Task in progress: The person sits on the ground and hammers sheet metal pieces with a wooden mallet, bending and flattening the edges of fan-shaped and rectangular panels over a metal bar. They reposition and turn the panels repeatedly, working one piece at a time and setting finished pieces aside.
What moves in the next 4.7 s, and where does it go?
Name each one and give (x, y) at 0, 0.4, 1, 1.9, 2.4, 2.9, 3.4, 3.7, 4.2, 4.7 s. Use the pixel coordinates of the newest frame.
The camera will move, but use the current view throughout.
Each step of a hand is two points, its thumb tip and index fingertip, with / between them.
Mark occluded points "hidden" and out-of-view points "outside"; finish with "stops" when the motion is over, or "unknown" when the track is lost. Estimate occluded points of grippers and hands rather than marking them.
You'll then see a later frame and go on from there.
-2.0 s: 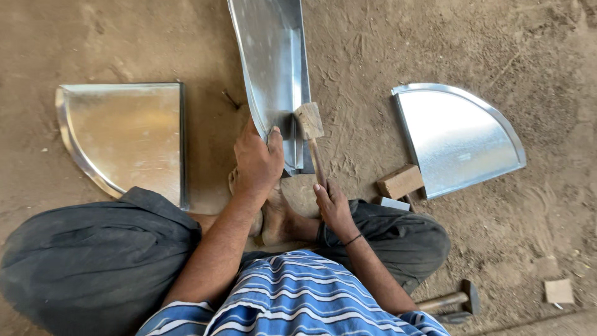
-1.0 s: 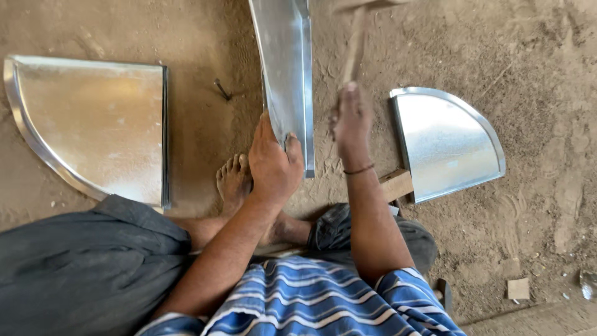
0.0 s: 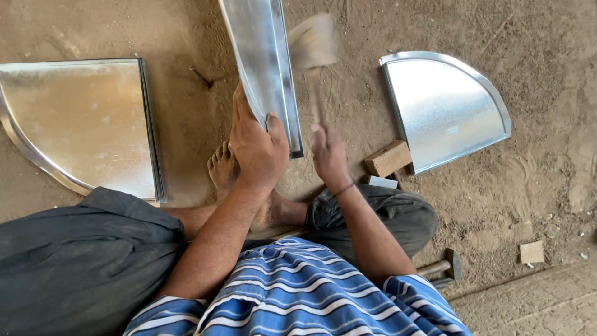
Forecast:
wooden mallet: (312, 58) (343, 69) (316, 131) (322, 168) (342, 109) (307, 53) (319, 51) (326, 38) (322, 52) (296, 97)
fan-shaped sheet metal panel: (261, 54) (263, 60) (264, 76) (267, 88) (272, 84) (271, 68) (268, 63) (266, 63) (264, 64) (262, 72)
left hand: (270, 118)/(250, 85) (272, 115)/(245, 83) (271, 119)/(243, 92) (271, 119)/(244, 92) (277, 124)/(252, 88) (278, 127)/(255, 87) (279, 134)/(254, 90) (279, 132)/(254, 92) (277, 132)/(253, 95) (274, 130)/(246, 96)
right hand: (317, 129)/(313, 133) (332, 150)/(324, 161) (323, 190)/(320, 196) (324, 210)/(325, 213) (331, 166)/(325, 175) (313, 123)/(310, 130) (305, 96)/(304, 103) (313, 85)/(307, 93) (316, 115)/(309, 123) (307, 161)/(311, 163)

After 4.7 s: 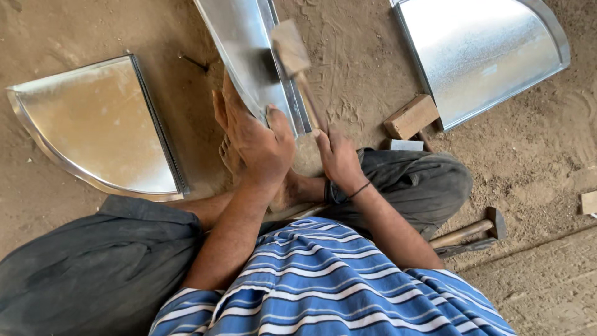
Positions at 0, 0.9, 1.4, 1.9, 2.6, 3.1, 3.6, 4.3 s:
wooden mallet: (296, 63) (327, 139) (343, 130) (325, 94) (307, 92) (309, 99) (327, 41) outside
fan-shaped sheet metal panel: (244, 42) (254, 66) (258, 65) outside outside (180, 42) (199, 27) (219, 39)
left hand: (271, 108)/(231, 75) (267, 103)/(225, 71) (271, 102)/(230, 68) (275, 90)/(227, 37) (249, 53)/outside (72, 4)/outside (145, 38)/(121, 37) (183, 43)/(136, 11)
right hand: (318, 134)/(323, 135) (340, 185)/(343, 186) (348, 185)/(347, 188) (333, 149)/(335, 147) (314, 137)/(321, 142) (323, 157)/(325, 150) (326, 104)/(325, 108) (311, 33)/(316, 40)

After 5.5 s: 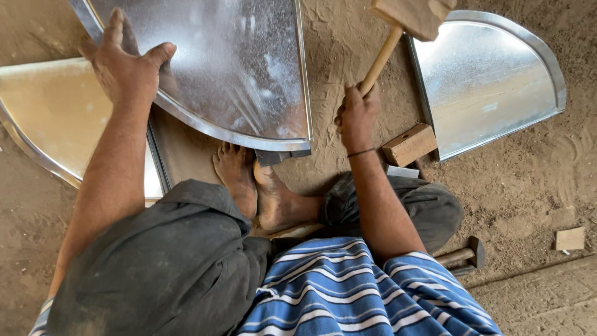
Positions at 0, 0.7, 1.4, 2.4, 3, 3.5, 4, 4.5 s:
wooden mallet: (401, 23) (402, 23) (380, 74) (364, 112) (413, 85) (341, 105) (339, 87) (347, 42)
fan-shaped sheet metal panel: (215, 51) (207, 42) (200, 39) (220, 40) (217, 40) (206, 29) (213, 44) (168, 42)
left hand: (171, 49)/(114, 11) (166, 46)/(106, 12) (153, 37)/(66, 1) (215, 74)/(201, 69) (219, 71)/(222, 76) (216, 74)/(223, 83) (213, 87)/(219, 95) (182, 89)/(176, 82)
right hand: (345, 89)/(348, 91) (346, 88)/(350, 89) (346, 144)/(350, 146) (338, 174)/(344, 176) (351, 145)/(354, 149) (327, 172)/(334, 171) (326, 153)/(335, 154) (321, 117)/(325, 120)

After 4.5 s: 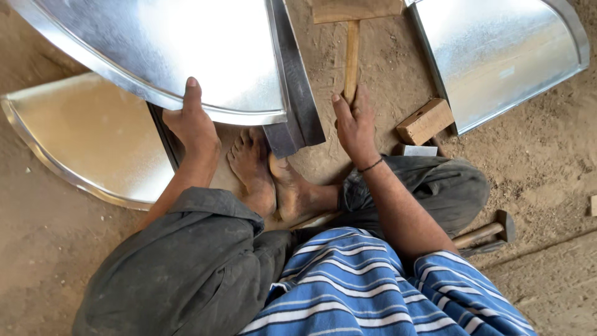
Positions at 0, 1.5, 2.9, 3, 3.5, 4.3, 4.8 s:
wooden mallet: (354, 14) (321, 6) (323, 122) (333, 112) (369, 80) (344, 33) (348, 33)
fan-shaped sheet metal panel: (177, 37) (256, 56) (272, 69) (249, 67) (216, 67) (196, 61) (194, 57)
left hand: (195, 82)/(188, 78) (271, 84)/(219, 70) (270, 87)/(226, 73) (251, 91)/(188, 80) (214, 131)/(214, 122) (205, 120)/(179, 108) (203, 122)/(179, 110)
right hand: (335, 95)/(339, 98) (321, 21)/(313, 43) (342, 180)/(345, 190) (345, 179)/(347, 186) (356, 145)/(355, 150) (325, 69)/(330, 73) (327, 63)/(335, 68)

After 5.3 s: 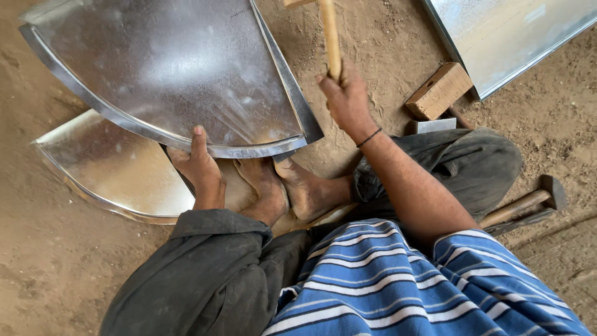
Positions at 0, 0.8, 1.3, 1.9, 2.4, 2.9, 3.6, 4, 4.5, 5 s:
wooden mallet: (326, 6) (340, 52) (372, 52) (357, 58) (398, 1) (373, 27) (338, 58) (349, 30) outside outside
fan-shaped sheet metal panel: (173, 65) (179, 56) (176, 46) (203, 36) (175, 43) (178, 34) (193, 51) (198, 68) (212, 79) (211, 79)
left hand: (199, 129)/(178, 125) (195, 110)/(172, 108) (198, 106)/(177, 110) (177, 127)/(168, 122) (147, 80)/(66, 45) (155, 81)/(102, 39) (167, 101)/(118, 60) (176, 119)/(134, 76) (180, 125)/(143, 84) (180, 130)/(146, 85)
right hand: (320, 79)/(326, 75) (341, 129)/(350, 120) (362, 133)/(371, 133) (352, 133)/(361, 135) (371, 99)/(381, 99) (353, 110)/(361, 109) (354, 119)/(363, 119) (351, 105)/(360, 102) (342, 82)/(349, 77) (335, 42)/(342, 39)

